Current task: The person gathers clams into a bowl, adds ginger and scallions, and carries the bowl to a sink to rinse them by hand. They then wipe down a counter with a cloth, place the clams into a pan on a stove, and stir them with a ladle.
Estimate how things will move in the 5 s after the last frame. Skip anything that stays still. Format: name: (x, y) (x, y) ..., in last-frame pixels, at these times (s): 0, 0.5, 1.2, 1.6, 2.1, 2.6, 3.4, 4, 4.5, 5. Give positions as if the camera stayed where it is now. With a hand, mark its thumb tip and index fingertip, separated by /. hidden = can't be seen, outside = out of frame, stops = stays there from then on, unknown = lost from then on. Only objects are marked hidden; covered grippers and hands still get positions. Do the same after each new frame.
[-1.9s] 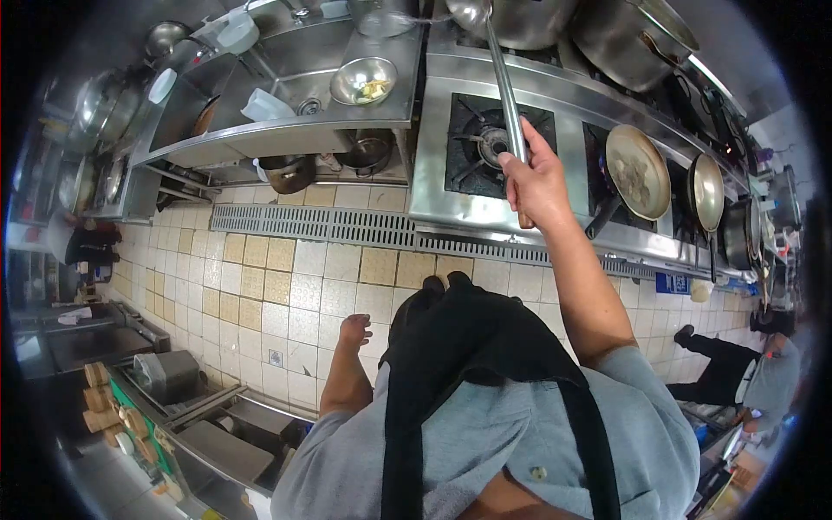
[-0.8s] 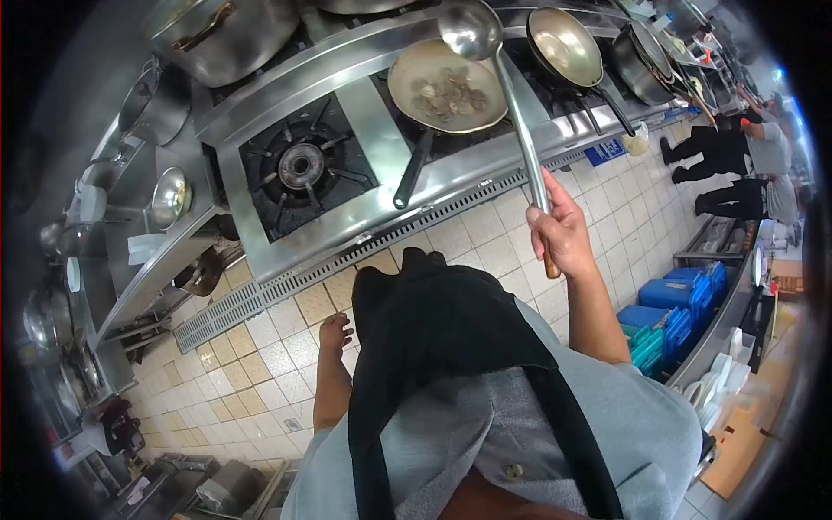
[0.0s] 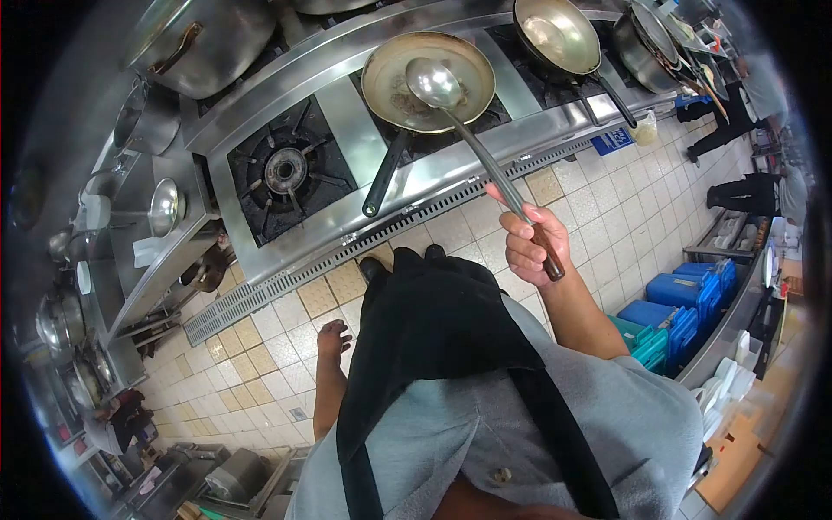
long steel ladle with wooden grip: (482, 153) (492, 127) (435, 134) (332, 157) (171, 179) (270, 155) (471, 148) (463, 147) (458, 140) (470, 131)
left hand: (341, 323)/(341, 321) (347, 330)/(346, 327) (347, 343)/(347, 340) (306, 339)/(310, 338) (279, 359)/(283, 359) (277, 346)/(282, 344) (315, 322)/(318, 318) (330, 335)/(331, 331) (332, 313)/(333, 312) (338, 331)/(338, 327)
right hand: (533, 208)/(498, 188) (523, 171)/(507, 161) (475, 182)/(461, 169) (369, 230)/(376, 199) (219, 254)/(213, 209) (301, 262)/(311, 217) (465, 223)/(488, 189) (479, 223)/(488, 186) (485, 226)/(493, 185) (484, 193)/(493, 163)

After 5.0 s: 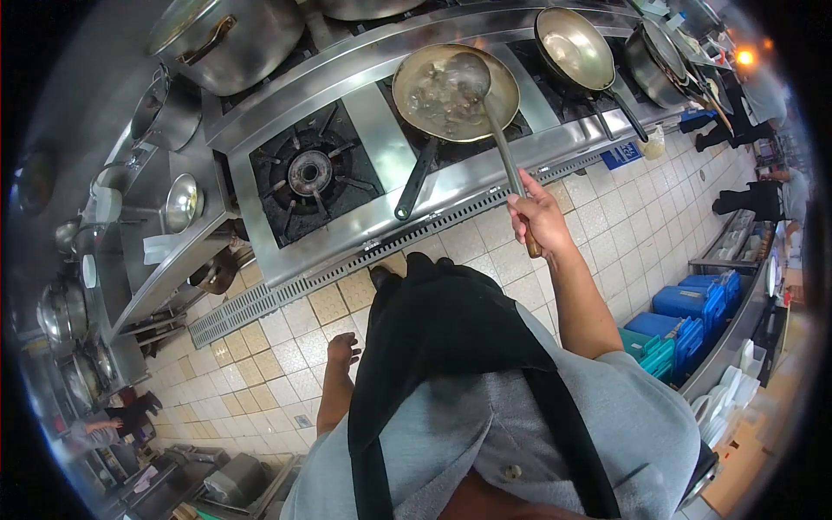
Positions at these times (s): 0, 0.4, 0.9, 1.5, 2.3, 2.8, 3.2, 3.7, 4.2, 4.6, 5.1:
long steel ladle with wooden grip: (501, 140) (499, 153) (491, 157) (508, 148) (523, 128) (494, 138) (504, 136) (501, 138) (506, 138) (491, 151) (489, 154)
left hand: (355, 336)/(354, 333) (350, 324)/(351, 324) (354, 321)/(354, 321) (355, 338)/(355, 335) (354, 326)/(354, 324) (352, 326)/(353, 326) (352, 323)/(354, 322) (352, 322)/(354, 321) (355, 329)/(355, 326) (357, 333)/(357, 330) (338, 322)/(340, 320)
right hand: (514, 200)/(520, 173) (524, 220)/(522, 191) (526, 244)/(528, 206) (518, 212)/(526, 184) (531, 199)/(541, 165) (516, 204)/(519, 170) (540, 221)/(540, 181) (535, 224)/(535, 187) (524, 204)/(529, 172) (514, 212)/(517, 188) (530, 348)/(528, 334)

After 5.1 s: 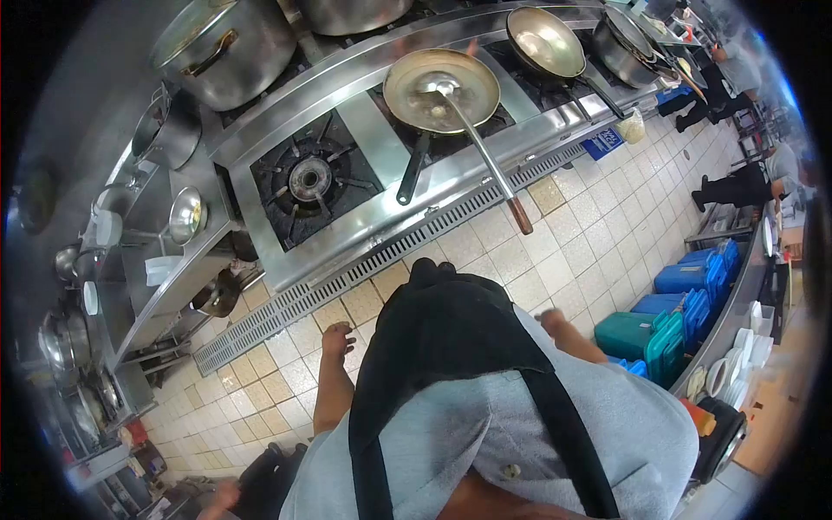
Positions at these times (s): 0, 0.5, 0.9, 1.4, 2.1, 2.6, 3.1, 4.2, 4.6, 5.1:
left hand: (347, 324)/(349, 323) (356, 368)/(357, 366) (355, 372)/(357, 370) (423, 338)/(422, 338) (441, 329)/(439, 337) (416, 302)/(415, 300) (425, 341)/(424, 341) (423, 302)/(423, 305) (419, 308)/(417, 312) (417, 310)/(416, 313)
right hand: (540, 334)/(536, 322) (514, 305)/(517, 297) (520, 339)/(524, 332) (576, 343)/(575, 338) (589, 338)/(588, 337) (585, 302)/(589, 303) (579, 260)/(578, 259) (585, 276)/(583, 275) (579, 272)/(578, 269) (575, 269)/(575, 265)

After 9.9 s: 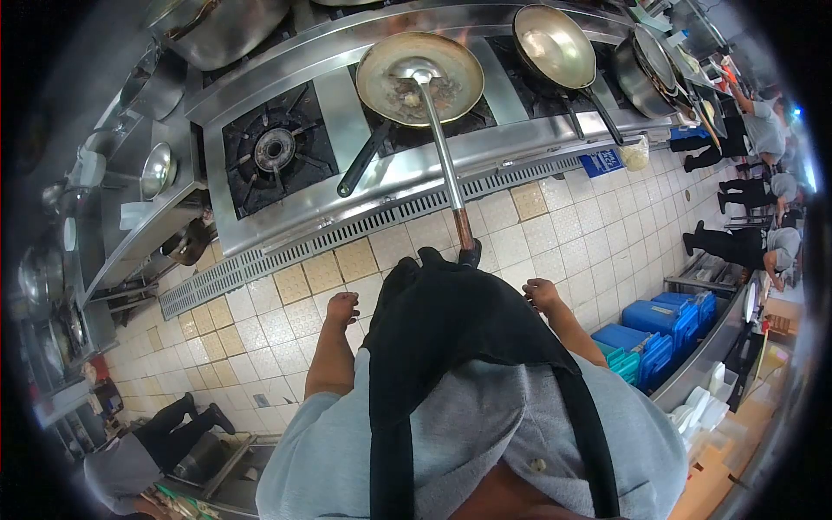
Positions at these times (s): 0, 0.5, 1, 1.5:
right hand: (524, 288)/(525, 284) (523, 287)/(525, 281) (522, 286)/(525, 280) (507, 242)/(506, 241)

